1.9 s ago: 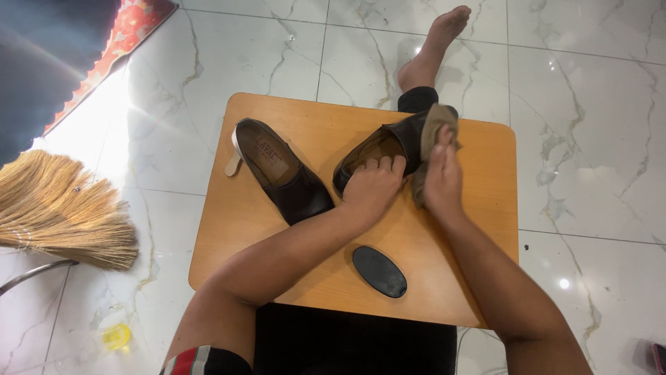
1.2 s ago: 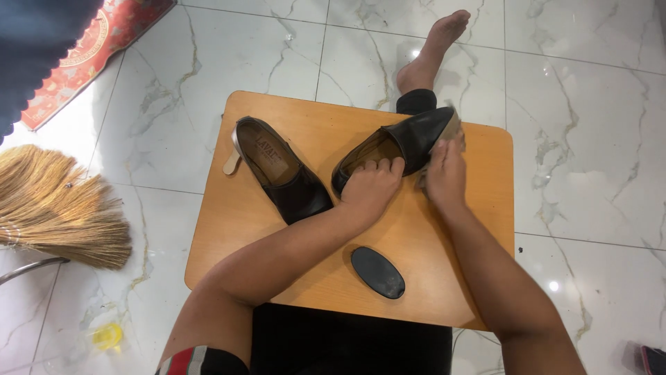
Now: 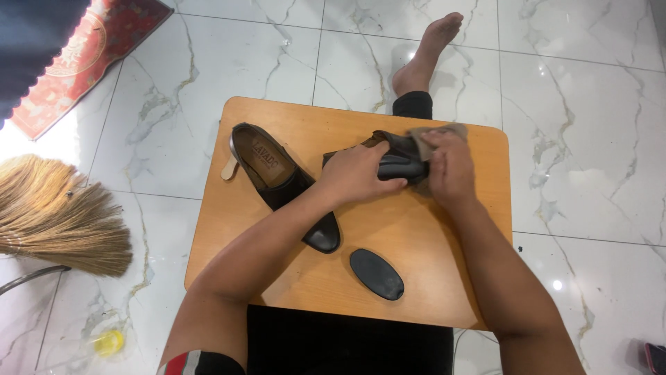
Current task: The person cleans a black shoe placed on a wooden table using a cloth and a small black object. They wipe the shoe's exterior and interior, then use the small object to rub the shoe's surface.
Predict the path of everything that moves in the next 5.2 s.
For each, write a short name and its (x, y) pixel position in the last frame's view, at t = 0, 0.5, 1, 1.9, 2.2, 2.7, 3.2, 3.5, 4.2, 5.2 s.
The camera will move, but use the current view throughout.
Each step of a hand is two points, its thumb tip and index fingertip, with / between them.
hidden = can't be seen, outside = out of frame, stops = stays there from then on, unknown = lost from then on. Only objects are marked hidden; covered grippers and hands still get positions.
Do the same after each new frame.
left hand: (401, 184)/(384, 153) (401, 173)/(383, 154) (390, 150)/(379, 145) stops
right hand: (434, 151)/(429, 152) (448, 147)/(439, 136) (446, 149)/(432, 129) (451, 148)/(437, 138) (443, 152)/(431, 141) (448, 149)/(436, 139) (423, 171)/(419, 172) (441, 157)/(425, 149) (447, 147)/(436, 141) (447, 157)/(434, 159)

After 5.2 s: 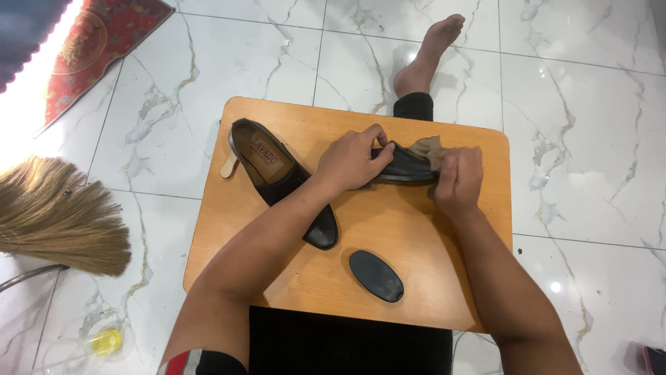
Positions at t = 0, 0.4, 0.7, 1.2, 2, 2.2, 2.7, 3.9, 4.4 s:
right hand: (449, 155)/(436, 158) (450, 158)/(443, 165) (450, 156)/(436, 159) (477, 140)/(458, 151) (462, 150)/(440, 151) (466, 146)/(450, 151) (453, 152)/(445, 159) (452, 156)/(439, 161) (458, 151)/(450, 156)

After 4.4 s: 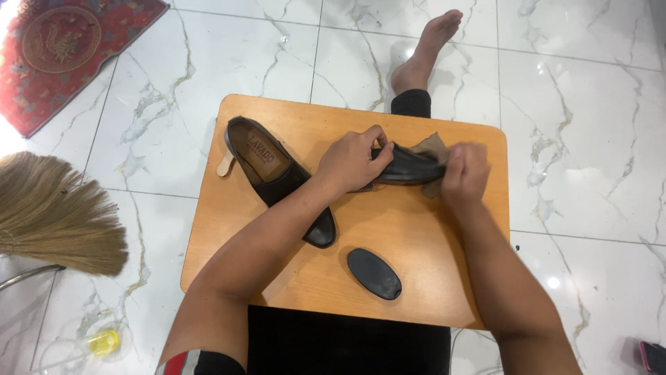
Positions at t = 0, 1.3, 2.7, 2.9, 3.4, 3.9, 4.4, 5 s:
right hand: (456, 149)/(448, 154) (461, 144)/(449, 151) (442, 157)/(425, 155) (436, 158)/(423, 148) (415, 177)/(412, 179) (447, 155)/(427, 149) (456, 142)/(443, 143) (394, 177)/(398, 177)

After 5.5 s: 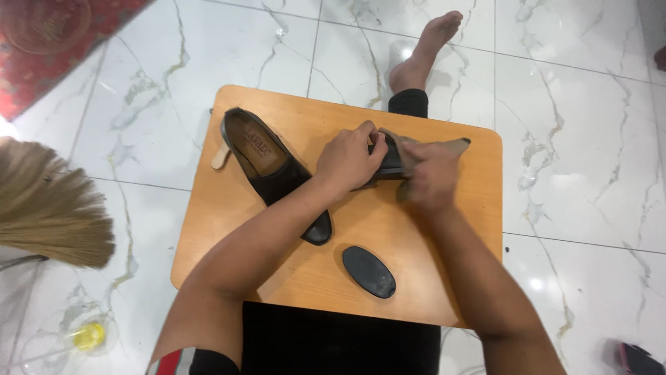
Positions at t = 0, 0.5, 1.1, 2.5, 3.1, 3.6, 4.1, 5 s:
tan cloth: (427, 151) (437, 143) (429, 150) (441, 147) (434, 147) (434, 153) (419, 149) (430, 143)
left hand: (380, 139)/(371, 147) (383, 139)/(373, 147) (377, 135)/(370, 146) (376, 133)/(371, 144) stops
right hand: (416, 167)/(407, 151) (464, 138)/(442, 134) (393, 180)/(386, 164) (465, 144)/(440, 142) (434, 160)/(417, 148) (409, 177)/(393, 170) (419, 175)/(409, 159) (451, 150)/(438, 143)

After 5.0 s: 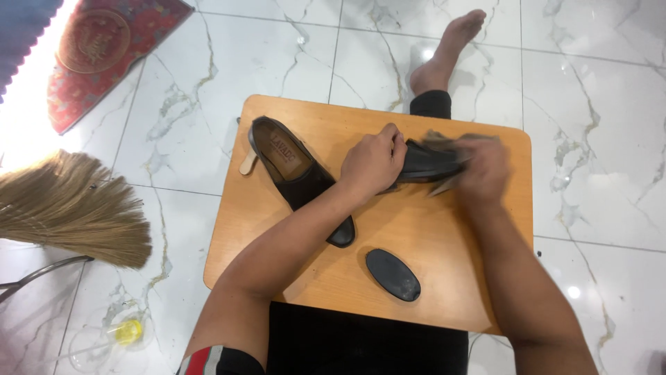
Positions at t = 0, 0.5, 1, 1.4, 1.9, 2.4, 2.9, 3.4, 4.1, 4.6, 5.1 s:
tan cloth: (454, 147) (472, 151) (470, 152) (459, 147) (447, 156) (438, 156) (453, 152) (446, 148) (442, 152) (456, 150) (449, 157)
right hand: (475, 153)/(462, 146) (489, 142)/(471, 146) (462, 153)/(455, 155) (472, 153)/(469, 141) (437, 178)/(427, 177) (437, 171)/(436, 168) (480, 146)/(470, 151) (474, 152)/(458, 156) (460, 160)/(453, 167) (486, 143)/(464, 146) (457, 159)/(450, 170)

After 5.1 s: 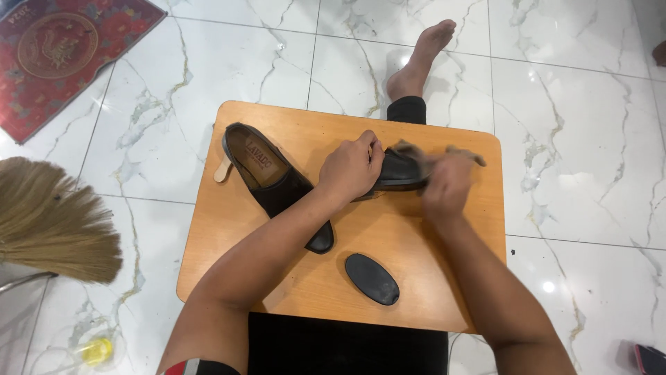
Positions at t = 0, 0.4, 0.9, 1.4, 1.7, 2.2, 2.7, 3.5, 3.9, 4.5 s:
right hand: (435, 159)/(430, 170) (432, 171)/(426, 176) (430, 159)/(432, 163) (468, 144)/(448, 152) (449, 158)/(441, 160) (460, 148)/(448, 159) (437, 160)/(426, 173) (455, 149)/(448, 162) (467, 144)/(447, 156) (469, 141)/(457, 161)

